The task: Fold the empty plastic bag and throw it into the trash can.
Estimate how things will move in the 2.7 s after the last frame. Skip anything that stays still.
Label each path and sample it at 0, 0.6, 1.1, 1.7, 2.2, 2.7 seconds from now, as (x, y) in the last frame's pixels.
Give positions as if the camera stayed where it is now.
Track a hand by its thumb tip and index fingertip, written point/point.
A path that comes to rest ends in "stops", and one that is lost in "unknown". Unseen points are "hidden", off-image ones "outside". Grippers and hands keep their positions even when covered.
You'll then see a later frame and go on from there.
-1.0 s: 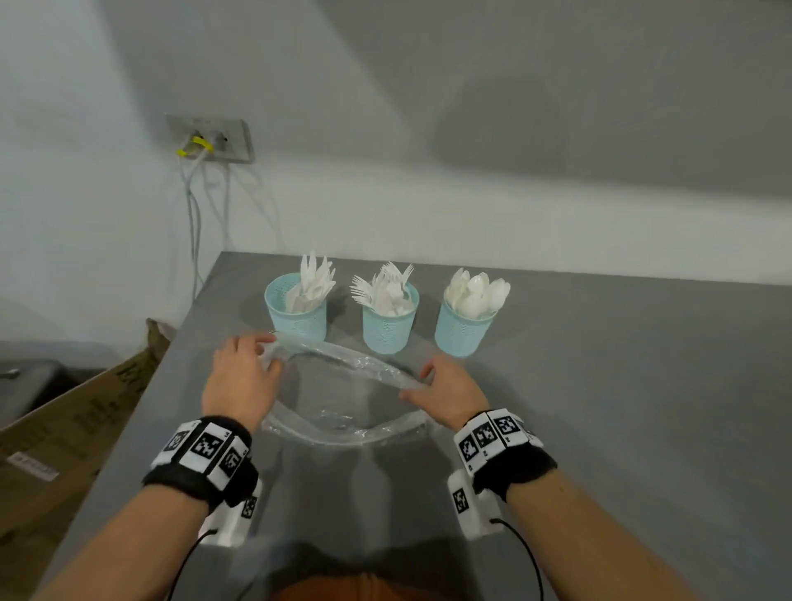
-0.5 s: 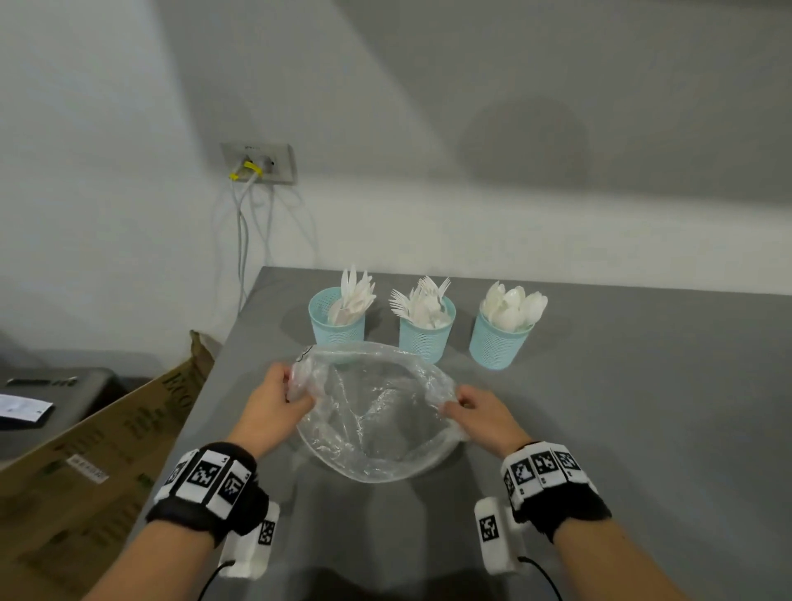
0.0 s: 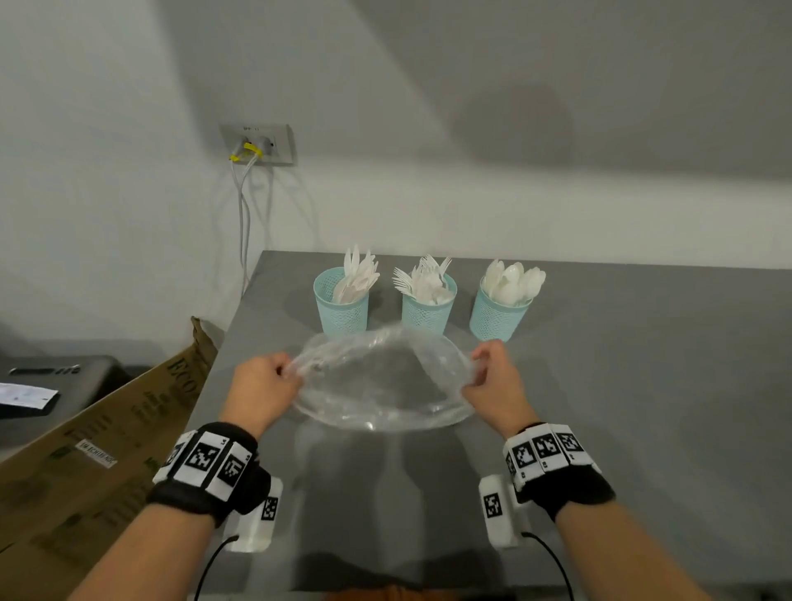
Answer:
clear plastic bag: (384, 379) (376, 370) (374, 380) (356, 357) (354, 370) (352, 375)
left hand: (293, 378)/(293, 386) (268, 338)/(304, 336) (289, 375)/(270, 374) (339, 316)/(348, 312) (358, 360)/(325, 312) (339, 315)/(333, 289)
right hand: (472, 389)/(470, 363) (471, 389)/(465, 350) (446, 397)/(467, 390) (410, 381)/(396, 369) (375, 319)/(394, 297) (333, 386)/(342, 366)

